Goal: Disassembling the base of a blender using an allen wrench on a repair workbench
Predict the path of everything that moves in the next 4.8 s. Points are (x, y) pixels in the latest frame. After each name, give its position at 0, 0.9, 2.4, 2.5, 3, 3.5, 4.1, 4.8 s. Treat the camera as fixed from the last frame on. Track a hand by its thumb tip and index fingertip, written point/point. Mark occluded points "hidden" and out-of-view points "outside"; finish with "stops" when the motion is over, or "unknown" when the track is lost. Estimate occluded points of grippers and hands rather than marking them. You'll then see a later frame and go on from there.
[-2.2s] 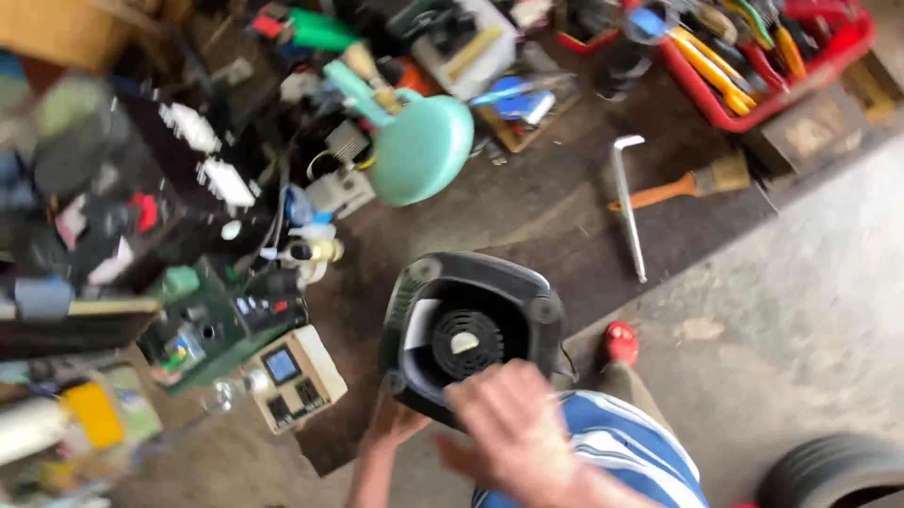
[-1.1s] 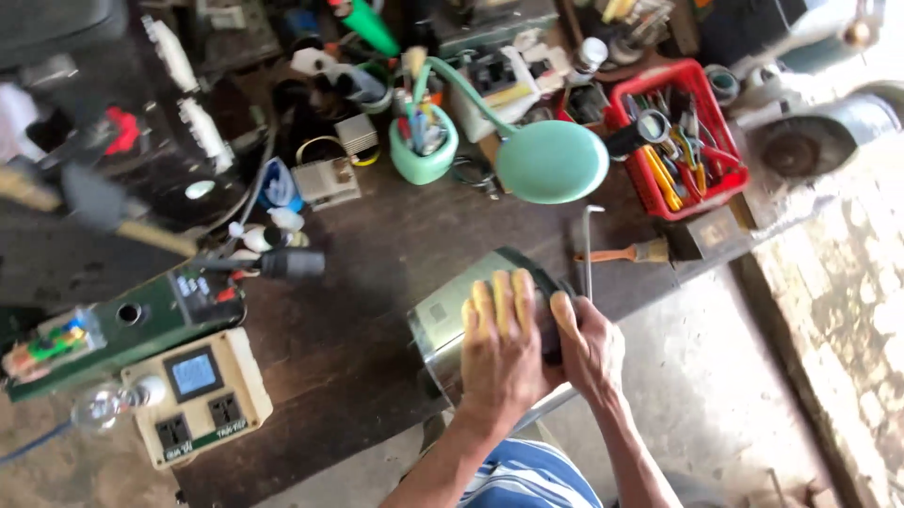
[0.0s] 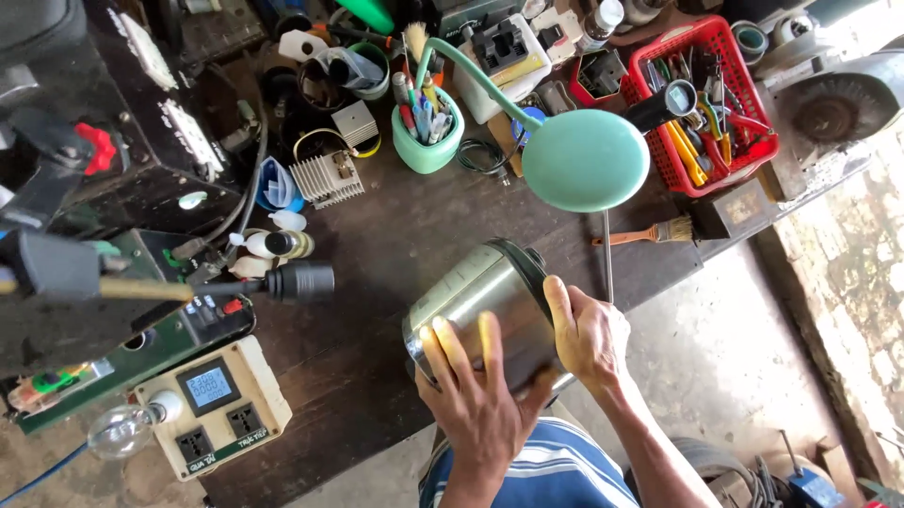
black and steel blender base: (483, 322) (485, 330) (512, 339) (508, 340) (502, 353) (526, 363) (526, 333) (496, 332)
left hand: (558, 374)/(486, 316) (548, 408)/(476, 326) (550, 341)/(482, 297) (546, 339)/(478, 294) (490, 346)/(471, 324) (570, 379)/(517, 339) (591, 374)/(512, 315) (437, 397)/(407, 369)
right hand: (554, 280)/(572, 331) (531, 286)/(563, 329) (520, 270)/(549, 320) (516, 262)/(546, 309) (573, 341)/(593, 374) (572, 291)/(583, 336) (574, 299)/(590, 344) (494, 420)/(504, 409)

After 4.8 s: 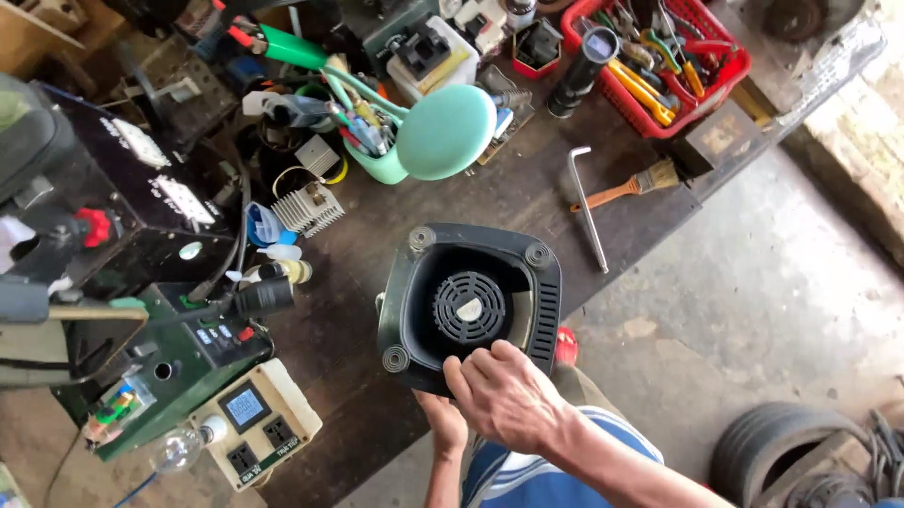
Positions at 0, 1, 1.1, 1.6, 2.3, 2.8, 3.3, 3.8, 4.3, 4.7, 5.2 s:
black and steel blender base: (469, 305) (498, 317) (497, 319) (487, 312) stops
large silver L-shaped allen wrench: (586, 207) (580, 198) (580, 196) (654, 301) (546, 330) (544, 346) (543, 363) (541, 380) (541, 378) (526, 370) (560, 387)
left hand: (424, 375)/(397, 355) (537, 372)/(519, 364) (532, 372)/(535, 386) (461, 470)/(458, 452) (545, 381)/(536, 350) (568, 377)/(561, 353) (588, 394)/(563, 397) (568, 409)/(532, 369) (607, 464)/(590, 376) (535, 332)/(555, 402) (614, 363)/(615, 456)
right hand: (448, 379)/(462, 369) (581, 226)/(592, 217) (586, 225)/(594, 223) (606, 333)/(608, 314) (544, 352)/(547, 350) (542, 343)/(553, 359) (544, 355)/(540, 353) (546, 376)/(547, 368) (539, 362)/(530, 354) (540, 361)/(531, 359) (546, 373)/(540, 358)

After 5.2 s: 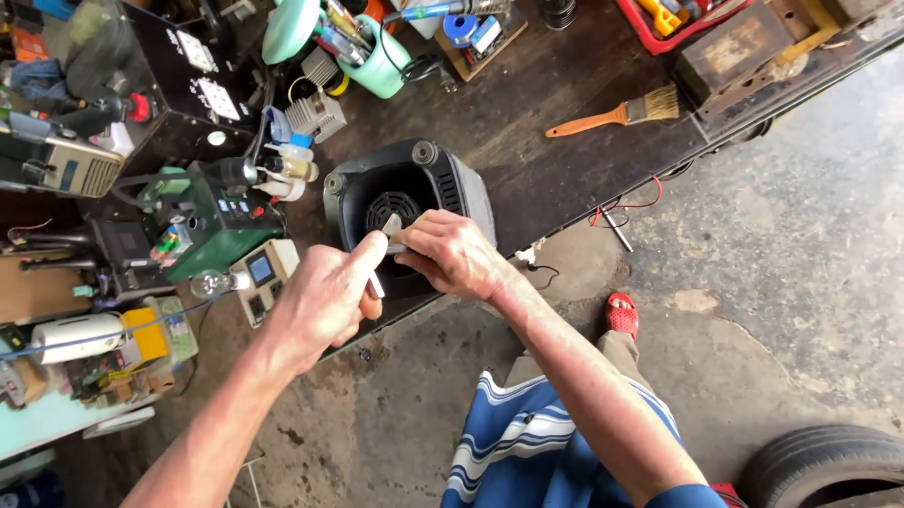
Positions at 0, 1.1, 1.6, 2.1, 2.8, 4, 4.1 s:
large silver L-shaped allen wrench: (381, 261) (382, 247) (382, 242) (359, 257) (391, 248) hidden hidden
left hand: (392, 236)/(378, 311) (382, 245)/(350, 324) (392, 294)/(363, 234) (352, 266)/(321, 223) (378, 223)/(351, 253) (395, 226)/(381, 245) (357, 209)/(375, 256)
right hand: (397, 256)/(398, 245) (405, 247)/(391, 242) (404, 245)/(388, 228) (392, 256)/(393, 250) (387, 268)/(396, 260) (417, 263)/(414, 258) (404, 263)/(402, 253)

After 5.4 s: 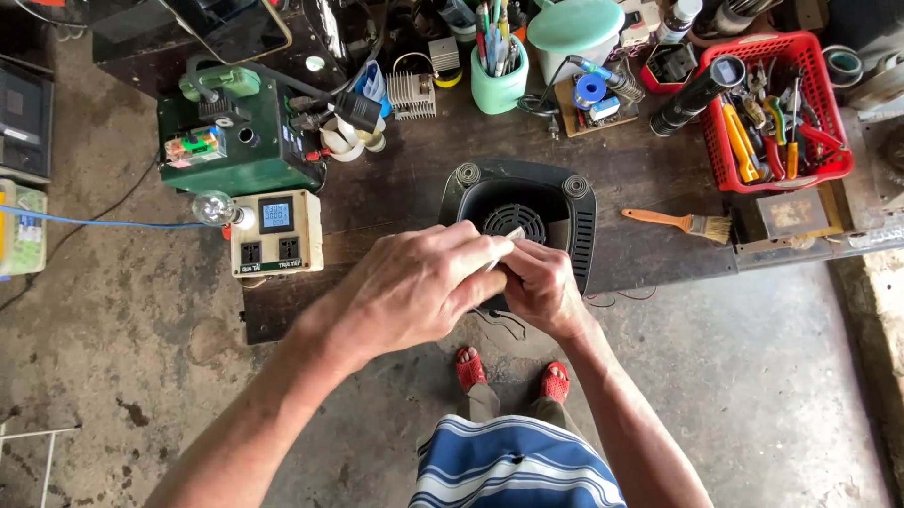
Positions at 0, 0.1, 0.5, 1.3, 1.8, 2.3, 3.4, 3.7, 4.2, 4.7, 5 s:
large silver L-shaped allen wrench: (494, 258) (490, 273) (477, 243) (472, 275) (470, 252) (470, 278) (468, 262) (468, 242) (490, 247) (504, 261) (621, 203)
left hand: (500, 282)/(507, 240) (487, 318)/(511, 241) (491, 204)/(466, 249) (490, 311)/(469, 272) (459, 265)/(459, 223) (483, 331)/(467, 281) (482, 290)/(462, 272) (458, 225)/(452, 196) (496, 254)/(498, 217) (544, 298)/(533, 232) (652, 233)/(667, 167)
right hand: (515, 268)/(504, 273) (498, 261)/(504, 275) (456, 287)/(474, 261) (467, 269)/(467, 255) (467, 269)/(467, 259) (468, 270)/(477, 272) (471, 263)/(462, 252) (475, 264)/(486, 232) (493, 256)/(497, 249) (504, 247)/(485, 226) (591, 191)/(576, 196)

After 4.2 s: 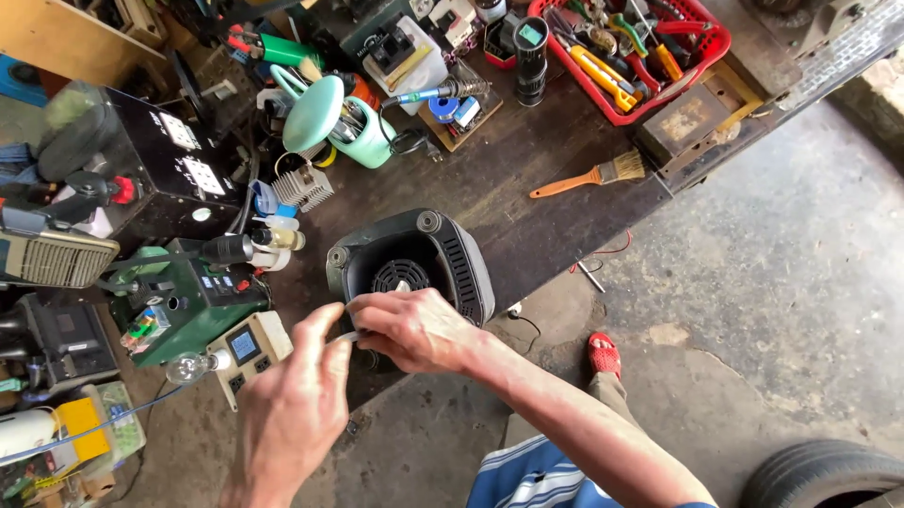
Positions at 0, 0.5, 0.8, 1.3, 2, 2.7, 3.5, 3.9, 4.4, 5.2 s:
large silver L-shaped allen wrench: (346, 337) (325, 367) (393, 270) (392, 257) (372, 259) (382, 252) (386, 273) (395, 249) (401, 267) (361, 248)
left hand: (343, 347)/(337, 310) (353, 396)/(333, 332) (409, 299)/(390, 235) (415, 261)/(392, 249) (383, 265)/(335, 277) (366, 217)/(380, 274) (396, 323)/(358, 252) (361, 210)/(377, 267) (393, 243)/(395, 301) (360, 221)/(305, 269)
right hand: (359, 339)/(367, 327) (341, 341)/(313, 333) (380, 262)/(372, 272) (423, 258)/(376, 255) (392, 266)/(389, 262) (395, 267)/(397, 265) (401, 268)/(396, 260) (399, 268)/(396, 253) (415, 262)/(407, 254) (393, 270)/(393, 258)

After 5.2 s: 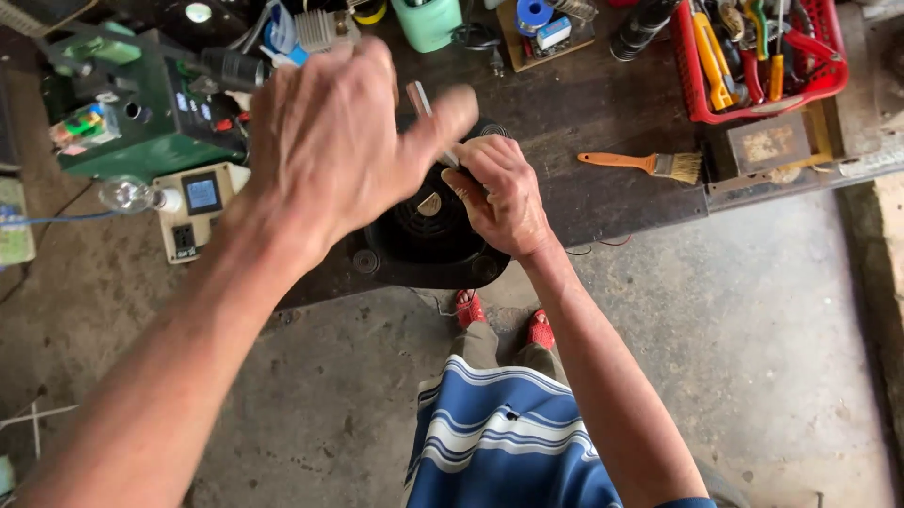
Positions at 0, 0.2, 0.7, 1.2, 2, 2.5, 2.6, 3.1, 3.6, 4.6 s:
large silver L-shaped allen wrench: (435, 130) (486, 159) (490, 157) (494, 154) (527, 168) (468, 148) (456, 147) (415, 142) (445, 110) (397, 159)
left hand: (471, 93)/(371, 125) (455, 150)/(421, 173) (469, 183)/(465, 176) (491, 178)/(454, 124) (456, 171)/(441, 168) (251, 22)/(303, 127) (231, 58)/(271, 134) (292, 139)/(289, 88) (399, 143)/(381, 156) (361, 159)/(329, 195)
right hand: (448, 172)/(450, 159) (482, 196)/(477, 183) (473, 175)/(479, 177) (488, 176)/(499, 195) (518, 189)/(542, 188) (440, 158)/(441, 155) (420, 161)/(428, 151) (378, 155)/(384, 150) (431, 170)/(437, 184) (402, 184)/(411, 172)

